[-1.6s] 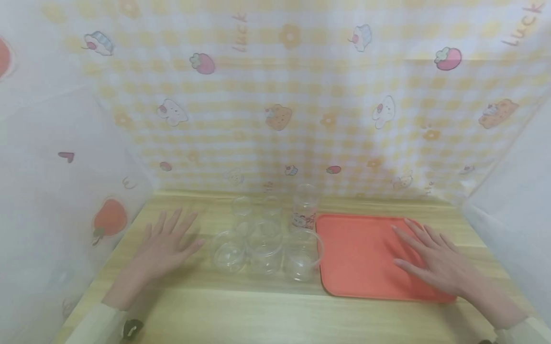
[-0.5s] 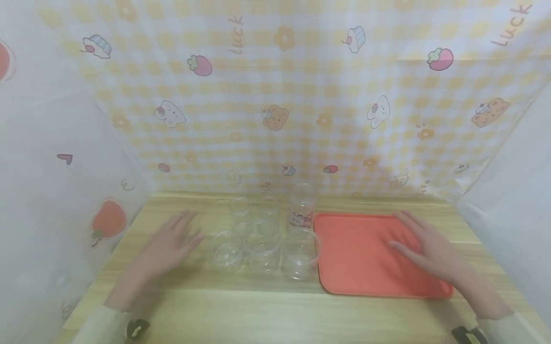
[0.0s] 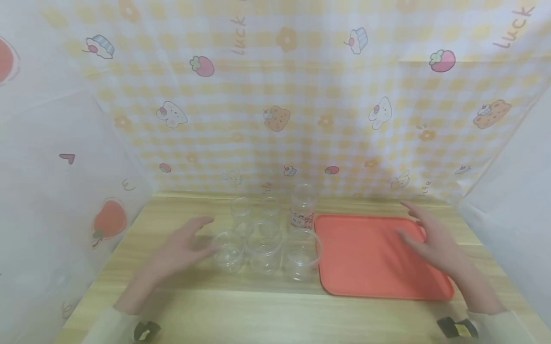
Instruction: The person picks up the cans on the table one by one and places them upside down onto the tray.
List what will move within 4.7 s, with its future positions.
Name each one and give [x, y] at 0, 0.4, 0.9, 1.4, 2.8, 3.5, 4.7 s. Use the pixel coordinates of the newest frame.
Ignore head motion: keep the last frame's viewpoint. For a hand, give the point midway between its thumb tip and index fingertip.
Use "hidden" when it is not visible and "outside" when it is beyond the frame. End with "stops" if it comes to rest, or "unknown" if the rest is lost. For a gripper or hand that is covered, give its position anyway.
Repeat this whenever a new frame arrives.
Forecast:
short clear plastic can: [228, 250] [228, 250] [228, 251] [229, 250] [216, 244] [210, 240] [212, 223]
left hand: [211, 234] [222, 242] [231, 245] [232, 247] [215, 237] [206, 230] [200, 217]
right hand: [396, 218] [395, 212] [393, 210] [388, 209] [389, 208] [386, 208] [377, 205]

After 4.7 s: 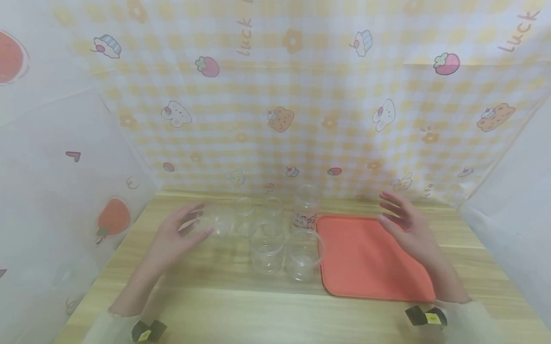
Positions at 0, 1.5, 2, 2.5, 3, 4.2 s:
short clear plastic can: [215, 223] [233, 214] [235, 211] [239, 210] [241, 210] [255, 205]
left hand: [203, 217] [216, 207] [217, 203] [222, 201] [225, 200] [237, 198]
right hand: [380, 207] [368, 205] [363, 204] [357, 205] [355, 206] [344, 204]

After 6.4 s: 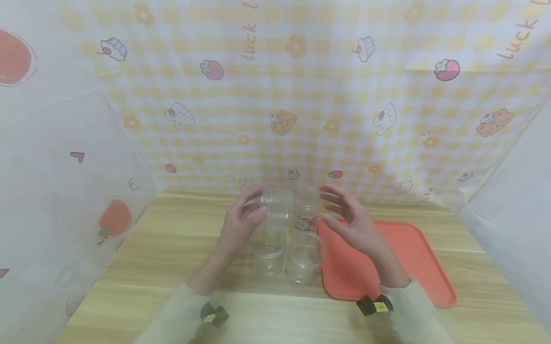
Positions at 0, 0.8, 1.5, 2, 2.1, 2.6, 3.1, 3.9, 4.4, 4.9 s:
short clear plastic can: [276, 207] [282, 207] [286, 207] [288, 208] [288, 208] [292, 209] [292, 209] [294, 211] [298, 212] [305, 211]
left hand: [260, 199] [266, 197] [270, 197] [272, 198] [272, 198] [276, 198] [277, 200] [272, 211] [272, 232] [275, 239]
right hand: [321, 203] [313, 203] [312, 204] [306, 206] [305, 207] [297, 211] [297, 212] [300, 213] [304, 213] [312, 213]

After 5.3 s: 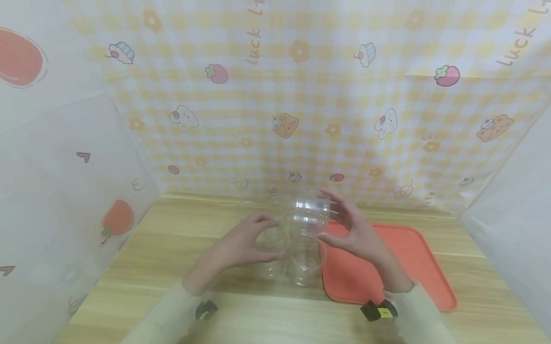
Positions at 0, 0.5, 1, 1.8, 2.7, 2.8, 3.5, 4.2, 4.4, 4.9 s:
short clear plastic can: [311, 214] [316, 214] [334, 214] [363, 210] [388, 212] [390, 212] [396, 217] [404, 238] [405, 240] [407, 243]
right hand: [318, 215] [324, 215] [340, 215] [370, 212] [396, 216] [397, 216] [399, 217] [400, 236] [401, 238] [400, 242]

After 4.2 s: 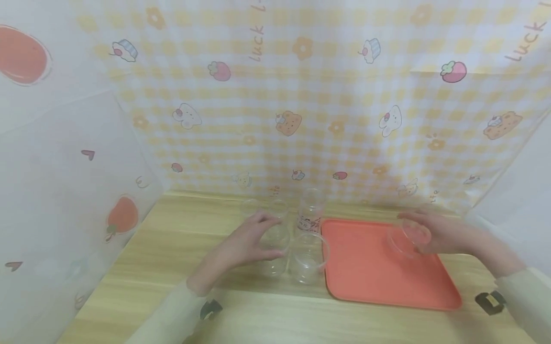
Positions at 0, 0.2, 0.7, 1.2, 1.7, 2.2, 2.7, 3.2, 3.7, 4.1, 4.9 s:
tall clear plastic can: [274, 249] [274, 249] [274, 249] [274, 249] [274, 249] [274, 249] [274, 249] [274, 249] [274, 248] [268, 246] [254, 244]
left hand: [279, 239] [279, 239] [279, 239] [279, 239] [279, 239] [279, 239] [279, 239] [278, 239] [278, 239] [274, 235] [257, 228]
right hand: [404, 234] [405, 236] [404, 241] [402, 238] [401, 230] [401, 222] [398, 230] [397, 235] stops

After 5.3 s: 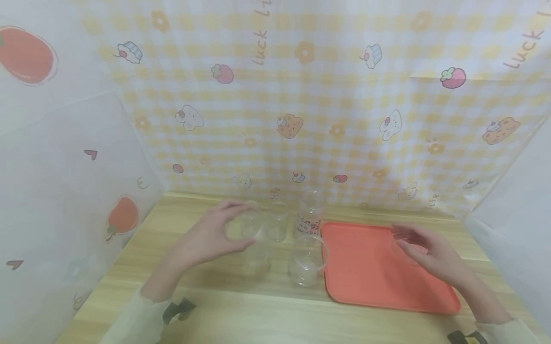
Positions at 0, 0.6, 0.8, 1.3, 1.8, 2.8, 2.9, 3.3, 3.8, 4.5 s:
tall clear plastic can: [249, 244] [246, 234] [249, 229] [257, 225] [257, 221] [260, 216] [261, 216] [268, 216] [275, 215] [283, 215]
left hand: [252, 226] [241, 219] [239, 215] [237, 213] [233, 207] [230, 200] [231, 200] [238, 201] [243, 201] [249, 200]
right hand: [394, 237] [391, 234] [389, 232] [387, 230] [385, 230] [377, 227] [376, 227] [375, 226] [370, 226] [363, 224]

